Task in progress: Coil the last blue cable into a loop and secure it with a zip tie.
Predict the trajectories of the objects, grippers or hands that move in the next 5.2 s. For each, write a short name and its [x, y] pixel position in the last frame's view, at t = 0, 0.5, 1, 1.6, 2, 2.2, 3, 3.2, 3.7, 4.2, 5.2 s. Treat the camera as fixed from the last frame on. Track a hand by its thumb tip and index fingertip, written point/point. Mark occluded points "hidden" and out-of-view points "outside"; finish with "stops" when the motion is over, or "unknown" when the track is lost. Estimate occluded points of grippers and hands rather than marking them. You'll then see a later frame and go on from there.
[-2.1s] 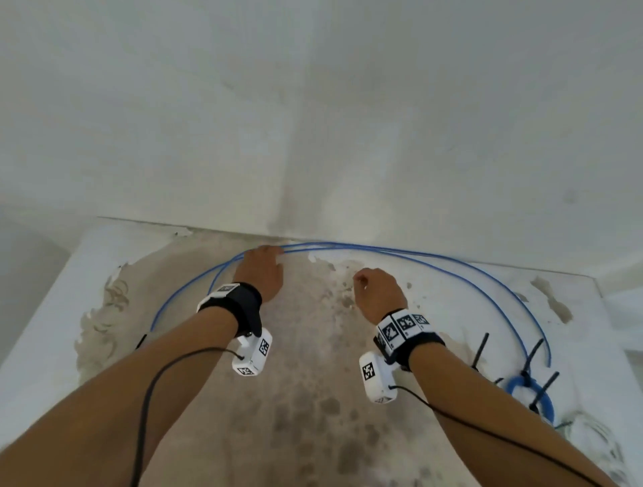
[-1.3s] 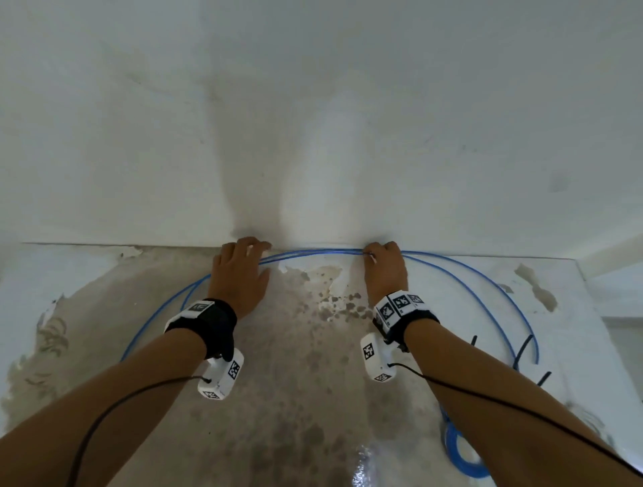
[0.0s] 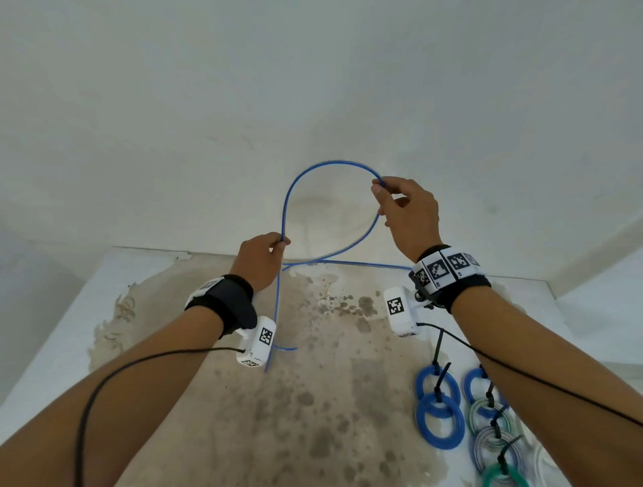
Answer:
blue and silver cable: [335, 162] [331, 160] [255, 275] [198, 351] [233, 372] [236, 355] [214, 482] [213, 482] outside outside [189, 457]
left hand: [278, 244]/[287, 245] [266, 238]/[271, 238] [197, 343]/[207, 342] [182, 360]/[184, 358] [189, 423]/[206, 407] [209, 422]/[218, 404] [220, 422]/[236, 432] [218, 420]/[229, 433] [223, 427]/[227, 453] [221, 433]/[233, 456] [196, 394]/[194, 416]
right hand: [377, 186]/[376, 181] [391, 193]/[391, 188] [321, 329]/[323, 326] [261, 442]/[256, 438] [289, 410]/[274, 395] [283, 403]/[268, 388] [221, 436]/[227, 421] [224, 433]/[227, 425] [251, 427]/[245, 434] [244, 441]/[238, 437] [251, 437]/[244, 459]

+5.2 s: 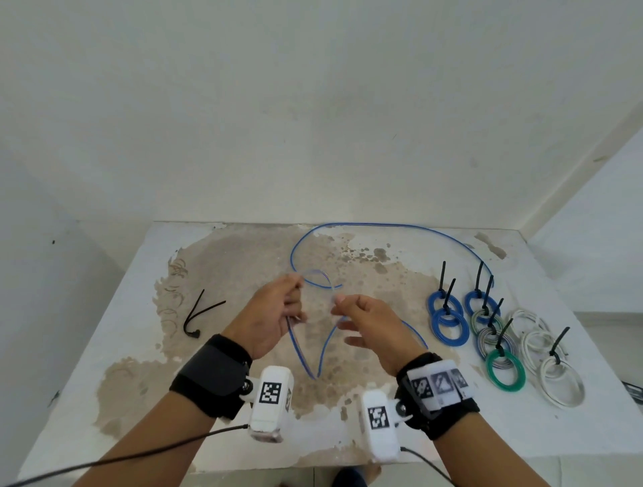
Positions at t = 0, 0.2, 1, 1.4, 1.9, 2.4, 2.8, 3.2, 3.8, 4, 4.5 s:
blue and silver cable: [306, 296] [294, 284] [357, 302] [381, 297] [386, 299] [397, 281] [386, 288] [349, 257] [307, 255] [294, 250] [335, 263]
left hand: [294, 272]/[299, 281] [272, 262]/[279, 270] [330, 281]/[342, 291] [368, 274]/[372, 289] [381, 277]/[385, 293] [385, 252]/[390, 259] [377, 269]/[378, 272] [330, 250]/[336, 249] [285, 257]/[292, 255] [275, 252]/[283, 251] [315, 259]/[321, 256]
right hand: [337, 296]/[330, 317] [320, 317]/[306, 347] [380, 296]/[365, 289] [401, 283]/[384, 285] [395, 283]/[396, 304] [399, 256]/[404, 277] [388, 256]/[391, 281] [382, 258]/[380, 286] [361, 282]/[358, 286] [362, 278]/[356, 283] [359, 232]/[343, 236]

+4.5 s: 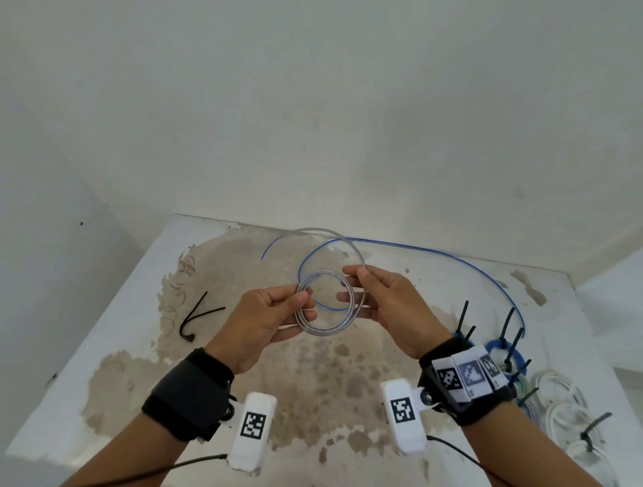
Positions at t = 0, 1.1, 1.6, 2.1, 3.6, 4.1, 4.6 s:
blue and silver cable: [328, 301] [366, 347] [383, 354] [386, 365] [262, 272] [235, 241] [218, 235]
left hand: [305, 294]/[313, 291] [339, 300]/[337, 300] [361, 331]/[361, 334] [368, 343]/[372, 343] [248, 273]/[253, 274] [230, 243]/[232, 246] [218, 236]/[218, 238]
right hand: [360, 270]/[342, 271] [369, 312]/[359, 325] [383, 321]/[371, 327] [385, 326]/[372, 337] [316, 291]/[303, 284] [285, 300]/[282, 290] [291, 303]/[285, 292]

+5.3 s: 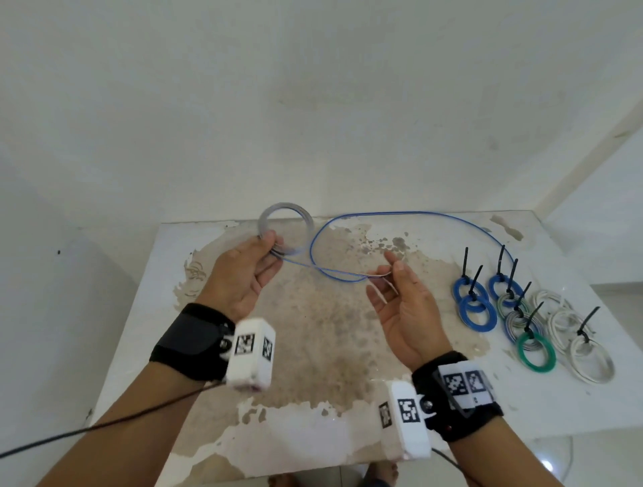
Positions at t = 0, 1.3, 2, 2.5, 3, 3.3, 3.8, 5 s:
blue and silver cable: [286, 230] [408, 251] [388, 236] [445, 286] [440, 316] [432, 310] [435, 310] [369, 313]
left hand: [272, 238]/[279, 236] [391, 254]/[395, 259] [365, 245]/[374, 245] [437, 287]/[433, 284] [431, 303]/[432, 312] [422, 293]/[419, 301] [426, 270]/[427, 289] [346, 282]/[347, 298]
right hand: [398, 262]/[386, 249] [470, 240]/[451, 239] [503, 237]/[494, 233] [463, 213]/[451, 212] [430, 284]/[417, 280] [431, 289]/[414, 274] [433, 287]/[419, 274] [368, 298]/[362, 303]

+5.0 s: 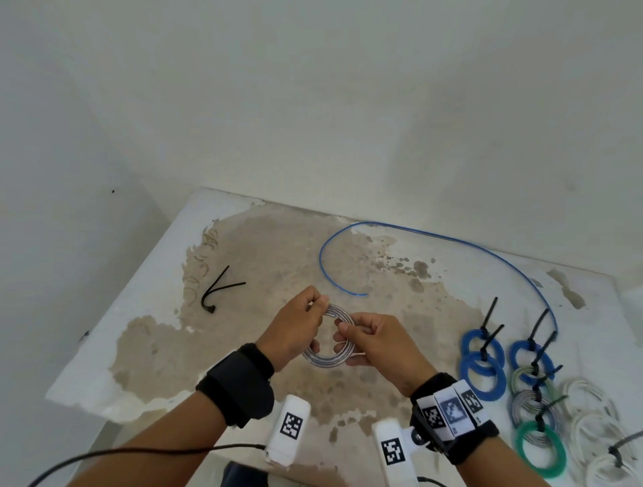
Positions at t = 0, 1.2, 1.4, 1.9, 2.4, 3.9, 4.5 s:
blue and silver cable: [330, 336] [219, 293] [266, 287] [368, 285] [380, 301] [386, 307] [385, 317]
black zip tie: [221, 288] [266, 254] [284, 244] [389, 280] [390, 275] [394, 286] [396, 299]
left hand: [319, 296]/[312, 313] [219, 267]/[213, 278] [265, 260]/[260, 271] [357, 253]/[358, 265] [370, 265]/[380, 279] [381, 273]/[391, 275] [385, 287]/[393, 292]
right hand: [332, 321]/[327, 323] [291, 275]/[285, 270] [313, 274]/[303, 272] [398, 270]/[388, 276] [403, 267]/[391, 265] [395, 271]/[391, 269] [396, 277]/[395, 283]

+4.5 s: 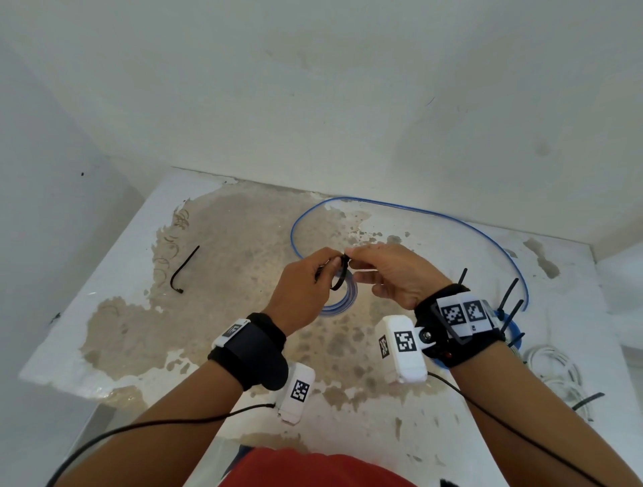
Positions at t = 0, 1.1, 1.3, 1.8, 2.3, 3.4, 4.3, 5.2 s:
blue and silver cable: [336, 289] [341, 307] [342, 306] [336, 307] [343, 309] [332, 316] [247, 301] [238, 298]
black zip tie: [342, 271] [348, 259] [348, 258] [347, 263] [358, 255] [347, 250] [272, 235] [253, 248]
left hand: [335, 259]/[345, 265] [339, 263]/[343, 276] [338, 263]/[337, 277] [336, 264]/[334, 279] [342, 265]/[338, 280] [342, 266]/[342, 287] [258, 254]/[264, 270] [251, 259]/[251, 274]
right hand: [347, 249]/[347, 256] [350, 228]/[348, 240] [350, 228]/[350, 240] [343, 243]/[346, 255] [350, 254]/[357, 258] [339, 247]/[342, 258] [272, 221]/[266, 228] [257, 271]/[254, 281]

